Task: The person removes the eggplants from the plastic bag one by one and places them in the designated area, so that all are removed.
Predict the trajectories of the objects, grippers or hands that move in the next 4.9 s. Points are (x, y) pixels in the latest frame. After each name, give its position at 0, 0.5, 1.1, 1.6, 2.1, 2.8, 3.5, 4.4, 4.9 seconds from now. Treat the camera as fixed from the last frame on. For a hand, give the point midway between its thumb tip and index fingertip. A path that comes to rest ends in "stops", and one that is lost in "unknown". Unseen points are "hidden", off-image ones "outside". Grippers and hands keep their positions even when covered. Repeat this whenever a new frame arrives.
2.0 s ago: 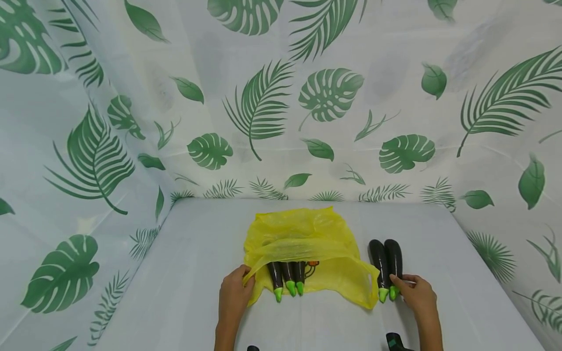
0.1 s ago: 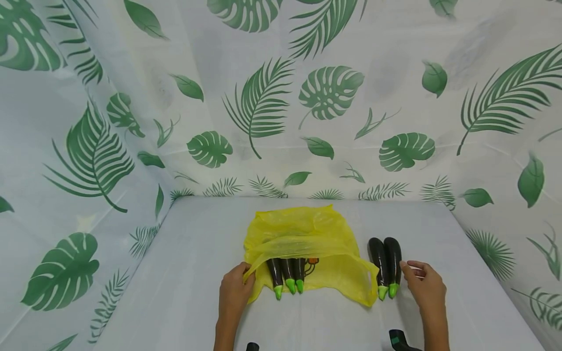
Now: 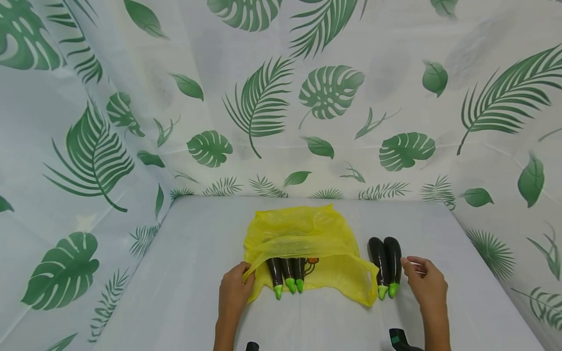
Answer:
right hand: (415, 257) (410, 248) (365, 265) (332, 281) (318, 276) (311, 268) stops

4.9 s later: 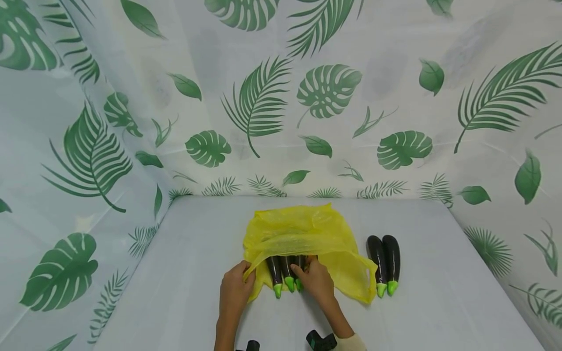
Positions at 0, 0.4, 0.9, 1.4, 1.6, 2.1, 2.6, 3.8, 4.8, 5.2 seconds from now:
dark purple eggplant with green stem: (299, 264) (300, 263) (305, 265) (307, 267) (307, 270) (304, 279) (299, 287) (329, 255) (374, 243) (399, 242)
right hand: (307, 267) (309, 267) (316, 267) (318, 274) (318, 277) (318, 290) (315, 298) (335, 266) (372, 251) (402, 250)

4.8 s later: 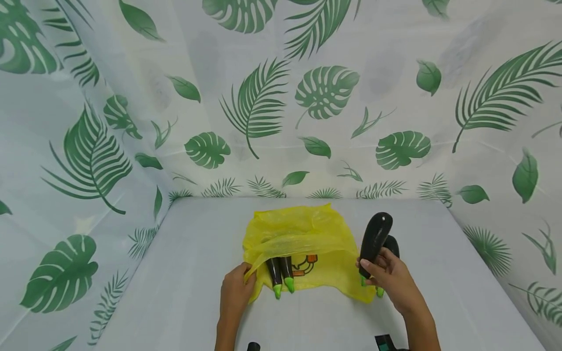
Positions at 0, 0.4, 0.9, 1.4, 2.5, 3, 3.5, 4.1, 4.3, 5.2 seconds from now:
dark purple eggplant with green stem: (373, 243) (398, 242) (410, 249) (409, 254) (405, 256) stops
right hand: (372, 251) (401, 250) (420, 256) (420, 262) (416, 264) (419, 266) stops

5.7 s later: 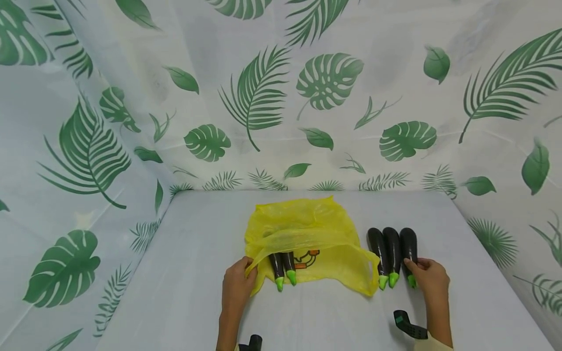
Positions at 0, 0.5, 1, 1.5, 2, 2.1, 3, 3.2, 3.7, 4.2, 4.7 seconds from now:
right hand: (422, 260) (425, 257) (432, 249) (406, 232) (337, 269) (331, 273) (314, 263) (310, 262) (303, 260) (297, 266) (296, 266)

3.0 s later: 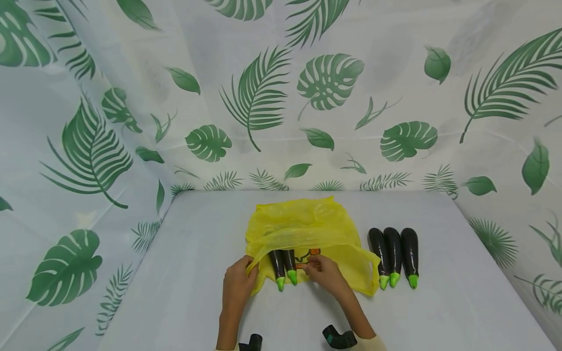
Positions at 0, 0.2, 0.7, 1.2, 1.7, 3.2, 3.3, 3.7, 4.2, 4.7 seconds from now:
dark purple eggplant with green stem: (289, 259) (289, 259) (289, 259) (289, 258) (289, 258) (296, 259) (297, 260) (302, 264) (300, 270) (294, 278)
right hand: (314, 263) (311, 261) (304, 260) (297, 266) (296, 265) (306, 267) (308, 267) (314, 272) (316, 282) (314, 290)

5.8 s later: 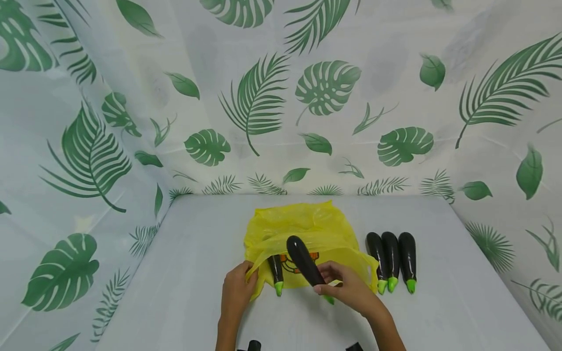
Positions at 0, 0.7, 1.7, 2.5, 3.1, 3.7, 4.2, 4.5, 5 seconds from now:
dark purple eggplant with green stem: (306, 264) (372, 241) (419, 246) (424, 253) (424, 258) stops
right hand: (324, 278) (382, 252) (430, 255) (435, 262) (435, 267) stops

